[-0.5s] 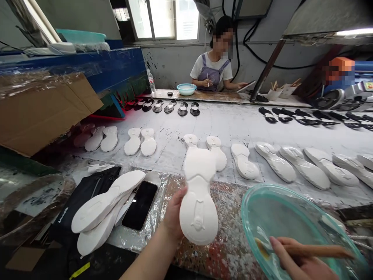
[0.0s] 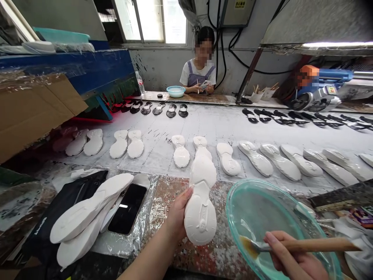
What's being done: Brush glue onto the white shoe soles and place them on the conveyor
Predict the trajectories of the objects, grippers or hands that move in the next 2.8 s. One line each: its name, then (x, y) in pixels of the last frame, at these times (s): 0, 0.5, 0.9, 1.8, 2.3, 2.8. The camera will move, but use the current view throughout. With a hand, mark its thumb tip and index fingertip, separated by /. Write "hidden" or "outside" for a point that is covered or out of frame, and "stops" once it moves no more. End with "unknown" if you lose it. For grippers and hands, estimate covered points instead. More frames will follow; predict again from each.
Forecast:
wooden-handled glue brush: hidden (246, 262) (257, 247) hidden hidden (253, 259)
white shoe sole: (201, 196) (201, 203) (194, 197) (168, 183) (183, 189) (194, 202)
left hand: (195, 187)/(204, 194) (197, 186)/(203, 194) (187, 181)/(201, 186) (154, 203)/(170, 185) (172, 177)/(191, 176) (189, 188)/(195, 199)

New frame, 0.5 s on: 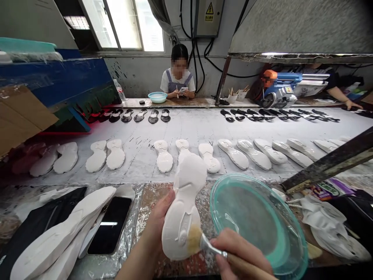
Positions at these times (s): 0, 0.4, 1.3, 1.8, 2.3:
wooden-handled glue brush: (224, 255) (234, 238) hidden hidden (228, 251)
white shoe sole: (183, 206) (177, 202) (151, 192) (166, 195) (176, 206)
left hand: (178, 190)/(185, 197) (169, 186)/(183, 189) (135, 215)/(154, 193) (154, 185)/(173, 181) (170, 193)/(177, 203)
right hand: (217, 251)/(210, 246) (222, 237)/(217, 234) unknown

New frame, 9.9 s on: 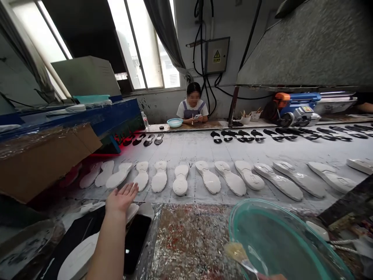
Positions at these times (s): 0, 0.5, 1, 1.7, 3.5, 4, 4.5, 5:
wooden-handled glue brush: hidden hidden (280, 259) hidden (198, 269) (254, 268) (266, 266) (283, 257)
white shoe sole: (85, 250) (103, 226) (173, 204) (197, 212) (185, 205) (201, 221) (198, 221) (187, 229)
left hand: (129, 172)/(139, 172) (95, 239)/(82, 233) (166, 206)/(170, 201) (186, 210)/(190, 207) (172, 206)/(185, 202) (188, 212)/(194, 220) (191, 206)/(199, 206) (182, 212)/(196, 218)

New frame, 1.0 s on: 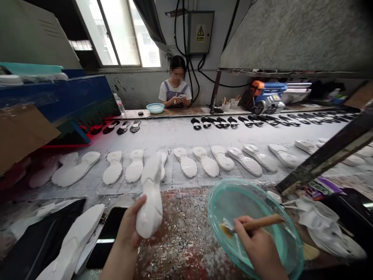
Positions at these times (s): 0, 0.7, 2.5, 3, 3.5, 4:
wooden-handled glue brush: (248, 226) hidden (175, 257) (227, 244) (237, 238) (250, 225)
white shoe sole: (152, 194) (175, 200) (162, 196) (178, 210) (177, 209) (167, 217)
left hand: (145, 197)/(149, 192) (165, 198)/(169, 195) (149, 197)/(165, 191) (166, 201)/(174, 208) (170, 195)/(179, 193) (163, 200)/(177, 204)

